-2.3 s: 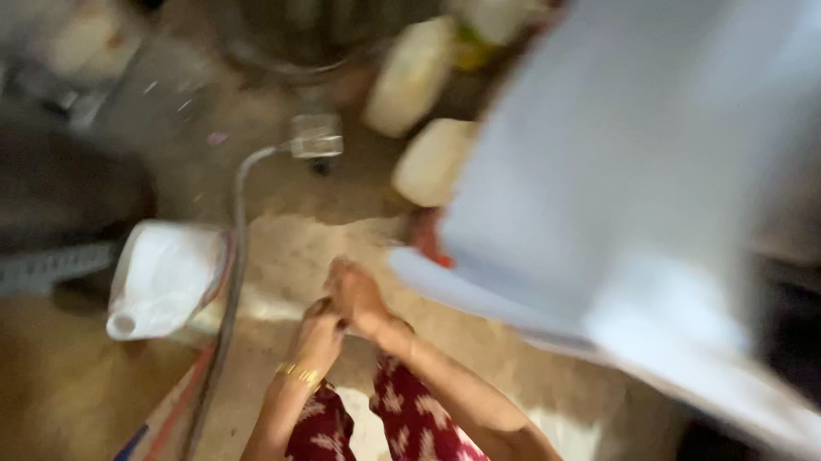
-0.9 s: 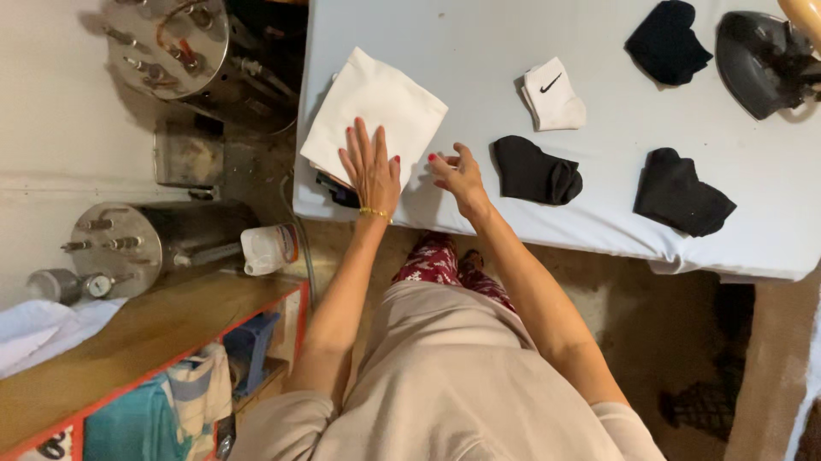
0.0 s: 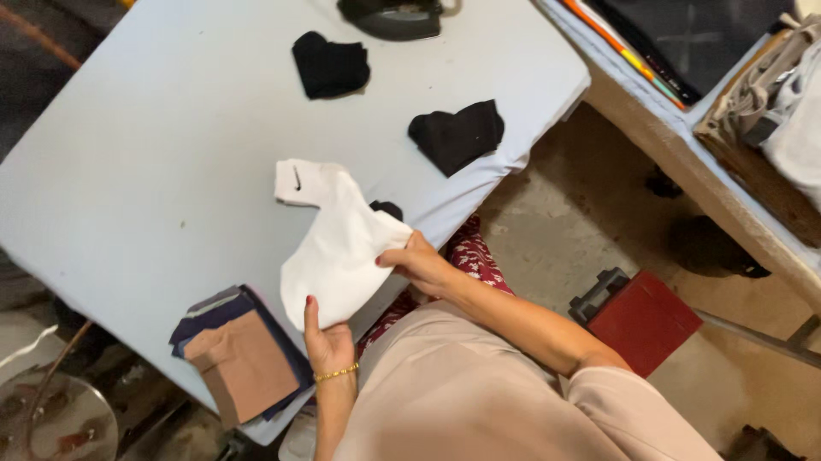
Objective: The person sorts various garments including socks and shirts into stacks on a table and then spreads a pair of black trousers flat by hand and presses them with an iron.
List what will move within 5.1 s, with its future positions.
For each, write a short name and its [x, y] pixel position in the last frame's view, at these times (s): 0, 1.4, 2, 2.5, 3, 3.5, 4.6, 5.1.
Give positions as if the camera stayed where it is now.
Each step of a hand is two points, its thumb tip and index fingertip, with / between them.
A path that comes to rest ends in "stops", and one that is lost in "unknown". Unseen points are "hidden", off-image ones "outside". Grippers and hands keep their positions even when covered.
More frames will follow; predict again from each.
folded white cloth: [341, 254] [509, 68] stops
folded shirt stack with beige buttoned shirt on top: hidden outside outside [815, 35] [785, 50] outside outside outside
left hand: [306, 301]/[302, 285] [726, 106]/[746, 83] outside outside outside outside outside outside
right hand: [379, 265]/[366, 232] [766, 104]/[767, 94] outside outside outside outside [741, 36]/[752, 40] [771, 26]/[814, 22]

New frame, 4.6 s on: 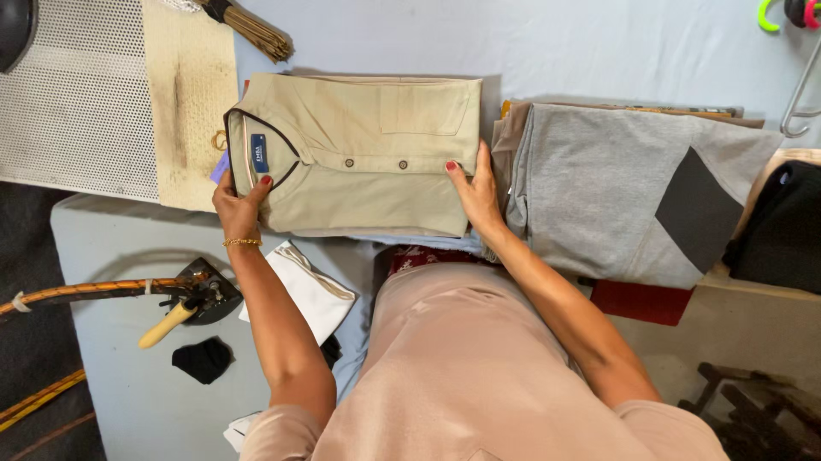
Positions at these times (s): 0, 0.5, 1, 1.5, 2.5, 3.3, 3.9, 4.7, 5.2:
folded black and beige trousers: [780, 220] [780, 220] [780, 220] [780, 220] [780, 220] [780, 220] [780, 220] [806, 219] outside
left hand: [270, 181]/[255, 165] [369, 151]/[349, 117] [494, 197]/[498, 155] [560, 206]/[579, 166] [355, 357]/[345, 353] [381, 315]/[380, 305] [595, 201]/[592, 160] [739, 225]/[699, 201] outside
right hand: [447, 163]/[474, 134] [445, 180]/[488, 141] [559, 174]/[593, 145] [594, 187]/[630, 150] [356, 311]/[330, 301] [440, 281]/[433, 266] [664, 219]/[687, 184] outside outside

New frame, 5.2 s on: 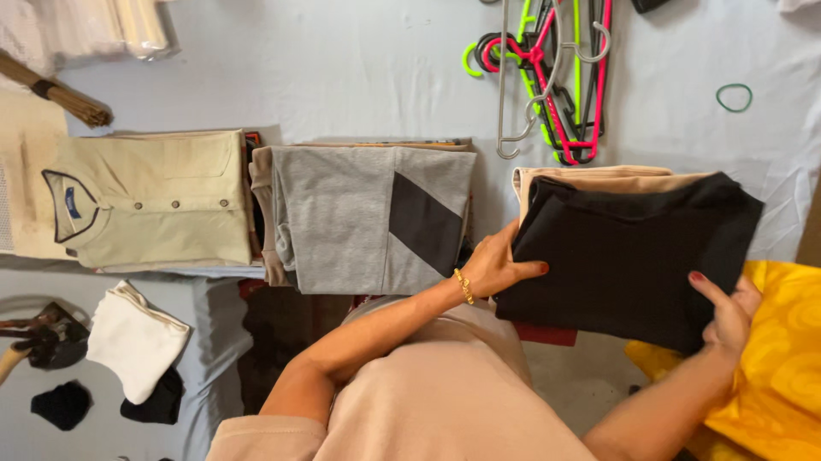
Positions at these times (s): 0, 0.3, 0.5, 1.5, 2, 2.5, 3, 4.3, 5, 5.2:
folded black and beige trousers: [626, 256] [507, 237] [344, 228] [361, 213] [357, 231] [337, 223] [351, 216] [353, 218] [345, 215] [345, 218]
left hand: [541, 265]/[528, 222] [383, 254]/[380, 205] [225, 250]/[214, 219] [268, 227]/[272, 213] [237, 235]/[245, 224] [219, 230]/[229, 227] [247, 220]/[235, 206] [238, 210]/[225, 196] [251, 220]/[248, 215] [256, 229]/[252, 218]
right hand: [691, 277]/[711, 262] [592, 270]/[623, 220] [446, 258]/[467, 213] [446, 216]/[453, 195] [439, 230]/[452, 210] [436, 233]/[448, 213] [444, 217]/[467, 202] [457, 230]/[467, 212] [428, 242]/[458, 210] [421, 249]/[444, 219]

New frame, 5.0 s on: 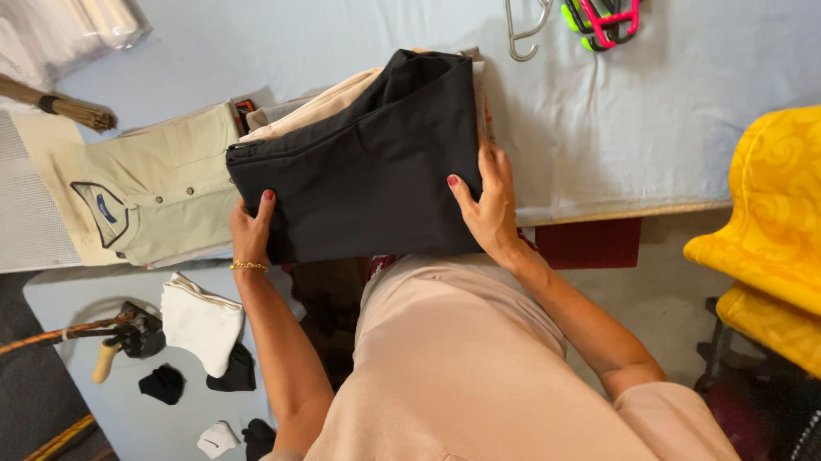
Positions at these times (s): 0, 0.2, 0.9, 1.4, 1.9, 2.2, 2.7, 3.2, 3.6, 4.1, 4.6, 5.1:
folded black and beige trousers: [359, 166] [358, 170] [306, 45] [310, 22] stops
folded grey shorts with black patch: hidden hidden [424, 170] [424, 170] [401, 183] [395, 175] [367, 156] [367, 156] [367, 156] [373, 161] [382, 166] [413, 196]
left hand: [269, 193]/[266, 189] [275, 200]/[270, 191] [212, 77]/[186, 47] [310, 102]/[263, 60] [319, 163]/[308, 132] [316, 147]/[307, 124] [353, 155]/[335, 112] [331, 144]/[304, 110] [350, 178]/[315, 143] [317, 139]/[268, 126] [315, 180]/[300, 158] [327, 231]/[324, 216]
right hand: [451, 176]/[479, 131] [445, 185]/[466, 146] [415, 18]/outside [433, 75]/[440, 26] [449, 123]/[435, 105] [449, 108]/[439, 94] [383, 110]/[410, 67] [402, 151]/[423, 108] [410, 173]/[424, 125] [449, 109]/[444, 81] [465, 152]/[456, 96] [516, 189]/[505, 165]

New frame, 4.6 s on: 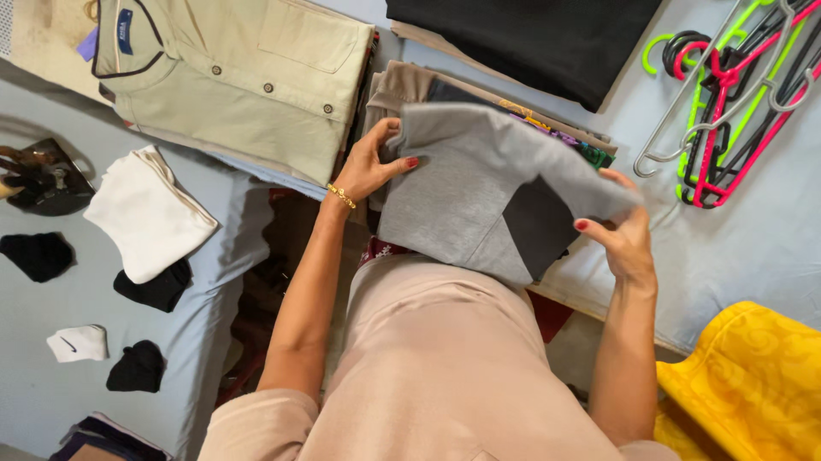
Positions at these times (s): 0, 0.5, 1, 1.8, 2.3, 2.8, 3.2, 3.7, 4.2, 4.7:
folded grey shorts with black patch: [494, 192] [488, 226] [491, 182] [444, 147] [482, 171] stops
left hand: [418, 163]/[412, 132] [386, 211]/[392, 196] [411, 188]/[404, 138] [461, 197]/[467, 157] [469, 194]/[475, 151] [471, 186]/[475, 145] [494, 181]/[497, 143] [426, 164]/[407, 127] [411, 177]/[391, 144] [457, 193]/[452, 149]
right hand: [577, 227]/[598, 177] [573, 269]/[574, 244] [534, 230]/[587, 181] [477, 239]/[524, 195] [533, 216]/[581, 193] [534, 221]/[558, 192] [560, 199]/[560, 187] [571, 196]/[568, 179] [566, 200]/[561, 185] [520, 185]/[561, 148]

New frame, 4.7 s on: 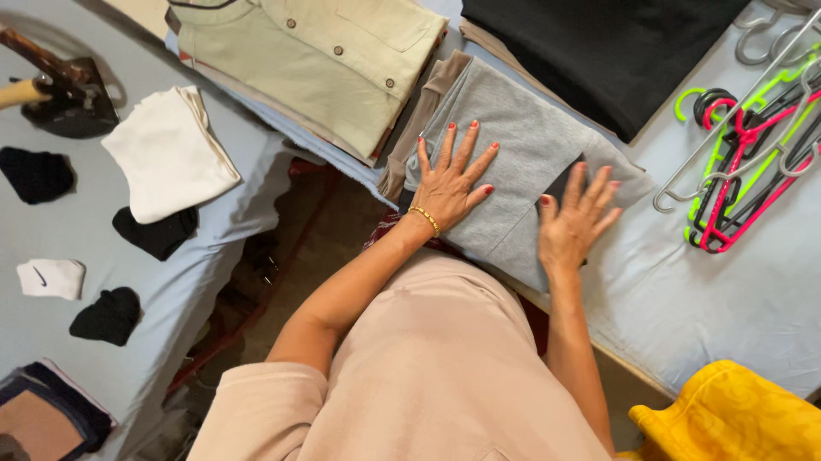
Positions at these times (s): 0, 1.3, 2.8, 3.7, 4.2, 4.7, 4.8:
folded shirt stack with beige buttoned shirt on top: [314, 51] [314, 51] [314, 51] [288, 10] [301, 15] [461, 141] [487, 154]
folded black and beige trousers: [603, 49] [625, 33] [513, 166] stops
left hand: [489, 188]/[495, 145] outside [344, 118]/[315, 104] [325, 112]/[339, 119] [329, 88]/[355, 95] [306, 66]/[341, 89] [314, 60]/[349, 86]
right hand: [550, 191]/[594, 164] [709, 66]/[734, 40] [503, 178]/[547, 147] [375, 69]/[383, 77] [320, 74]/[374, 37] [533, 284]/[550, 251] [556, 288]/[572, 257]

